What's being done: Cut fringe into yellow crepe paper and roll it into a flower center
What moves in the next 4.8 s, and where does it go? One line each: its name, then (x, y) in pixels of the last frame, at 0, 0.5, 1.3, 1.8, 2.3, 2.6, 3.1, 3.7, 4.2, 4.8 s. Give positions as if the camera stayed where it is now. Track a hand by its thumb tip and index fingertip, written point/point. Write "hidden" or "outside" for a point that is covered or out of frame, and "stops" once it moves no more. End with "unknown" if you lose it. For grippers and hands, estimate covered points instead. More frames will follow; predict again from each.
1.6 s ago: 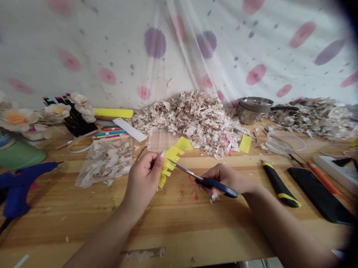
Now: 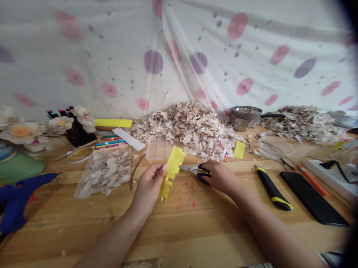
fringed yellow crepe paper strip: (172, 169) (188, 181) (183, 213) (191, 219) (186, 214) (193, 213) (198, 216) (199, 214) (194, 225) (200, 224)
left hand: (168, 166)/(168, 167) (185, 178)/(185, 180) (184, 180)/(185, 183) (187, 181)/(186, 184) (186, 181)/(186, 183) (188, 184)/(189, 182) (186, 189)/(192, 185) (187, 188)/(192, 188) (195, 195)/(195, 193) (193, 189)/(194, 188)
right hand: (202, 175)/(200, 171) (201, 163)/(194, 163) (189, 184)/(185, 183) (188, 184)/(182, 181) (190, 181)/(188, 185) (193, 180)/(192, 184) (190, 181)/(195, 187) (187, 181)/(197, 190) (198, 194)/(189, 188) (196, 186)/(189, 185)

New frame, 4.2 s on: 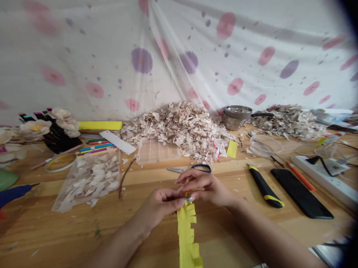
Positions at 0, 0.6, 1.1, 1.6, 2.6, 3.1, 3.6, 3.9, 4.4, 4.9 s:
fringed yellow crepe paper strip: (186, 234) (193, 232) (188, 219) (186, 219) (167, 181) (182, 236) (173, 217) (176, 215) (184, 196) (171, 217)
left hand: (188, 200)/(188, 198) (185, 195)/(187, 192) (179, 189)/(181, 189) (178, 199)/(187, 193) (180, 196)/(182, 205) (177, 204)/(183, 199) (177, 187)/(184, 200) (179, 192)/(182, 200) (177, 198)/(182, 195) (175, 190)/(180, 197)
right hand: (191, 200)/(181, 194) (189, 190)/(182, 190) (186, 185)/(190, 193) (186, 189)/(197, 193) (183, 186)/(189, 200) (181, 192)/(190, 199) (187, 195)/(188, 200) (186, 188)/(189, 197) (184, 185)/(191, 199) (191, 194)/(185, 185)

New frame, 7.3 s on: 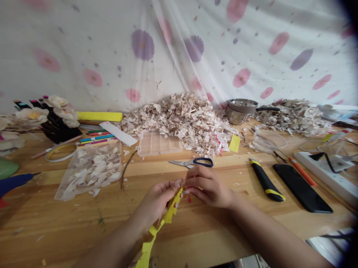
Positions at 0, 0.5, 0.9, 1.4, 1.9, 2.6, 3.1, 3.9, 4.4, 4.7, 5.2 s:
fringed yellow crepe paper strip: (163, 222) (161, 216) (163, 226) (159, 231) (171, 221) (165, 227) (160, 231) (175, 221) (186, 223) (188, 217) (178, 213)
left hand: (188, 182)/(181, 195) (184, 182)/(180, 187) (186, 184)/(181, 194) (191, 191)/(187, 201) (189, 188)/(189, 184) (192, 193)/(191, 190) (191, 196)/(188, 193) (193, 194)/(192, 191) (196, 196)/(197, 208) (192, 188)/(197, 204) (181, 182)/(184, 193)
right hand: (188, 191)/(183, 188) (186, 186)/(182, 186) (187, 192)/(179, 185) (189, 204)/(184, 201) (189, 182)/(183, 178) (192, 200)/(186, 182) (190, 200)/(181, 198) (192, 190)/(192, 188) (192, 187)/(186, 198) (190, 182)/(187, 188) (193, 178)/(184, 170)

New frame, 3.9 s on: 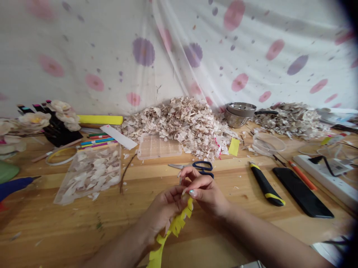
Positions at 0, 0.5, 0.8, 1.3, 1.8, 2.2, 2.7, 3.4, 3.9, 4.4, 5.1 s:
fringed yellow crepe paper strip: (174, 226) (185, 228) (187, 222) (177, 218) (176, 222) (179, 219) (179, 218) (177, 221) (170, 221) (179, 216) (170, 223)
left hand: (191, 198)/(191, 195) (195, 200)/(196, 213) (191, 192)/(196, 208) (180, 186)/(183, 197) (186, 188)/(186, 201) (182, 191)/(186, 187) (185, 195)/(188, 189) (183, 190)/(186, 188) (182, 185)/(183, 190) (181, 192)/(184, 190) (187, 188)/(185, 198)
right hand: (191, 194)/(191, 192) (191, 192)/(185, 203) (189, 186)/(186, 192) (192, 182)/(183, 174) (189, 190)/(182, 188) (183, 182)/(190, 193) (186, 180)/(192, 195) (185, 184)/(191, 194) (190, 186)/(191, 187) (184, 181)/(191, 192) (187, 188)/(188, 193)

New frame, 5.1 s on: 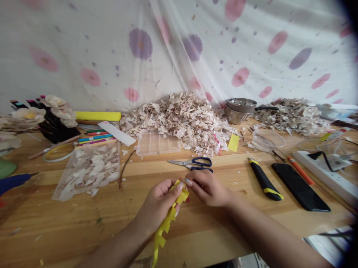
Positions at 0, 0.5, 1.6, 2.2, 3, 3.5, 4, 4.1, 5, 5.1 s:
fringed yellow crepe paper strip: (169, 217) (166, 215) (174, 216) (181, 194) (167, 214) (164, 215) (178, 193) (168, 213) (173, 214) (162, 216)
left hand: (185, 183)/(184, 193) (183, 181)/(182, 191) (183, 187)/(186, 185) (179, 192)/(184, 185) (184, 187)/(185, 184) (187, 187)/(186, 187) (177, 187)/(181, 183) (181, 185)/(182, 184) (180, 189)/(183, 186) (183, 187)/(183, 189)
right hand: (186, 183)/(187, 188) (191, 182)/(187, 179) (191, 173)/(190, 177) (182, 182)/(191, 190) (187, 175)/(184, 177) (187, 183)/(187, 186) (186, 170)/(189, 179) (185, 181)/(187, 182) (186, 173)/(191, 182) (186, 183)/(185, 185)

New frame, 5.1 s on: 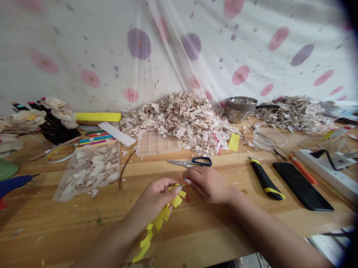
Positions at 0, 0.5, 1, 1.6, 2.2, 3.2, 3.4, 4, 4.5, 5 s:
fringed yellow crepe paper strip: (162, 217) (163, 219) (167, 218) (169, 213) (172, 207) (177, 215) (177, 219) (177, 217) (177, 215) (175, 214)
left hand: (183, 187)/(183, 189) (184, 187)/(184, 187) (184, 189)/(186, 190) (179, 182)/(180, 189) (176, 181)/(177, 185) (177, 185)/(180, 193) (184, 188)/(185, 190) (179, 183)/(184, 188) (178, 182)/(182, 186) (177, 179)/(181, 182)
right hand: (186, 183)/(185, 186) (181, 182)/(189, 192) (183, 184)/(185, 188) (184, 184)/(184, 187) (182, 184)/(180, 187) (182, 185)/(191, 196) (184, 188)/(189, 196) (185, 185)/(184, 186) (183, 181)/(183, 186) (179, 184)/(180, 180)

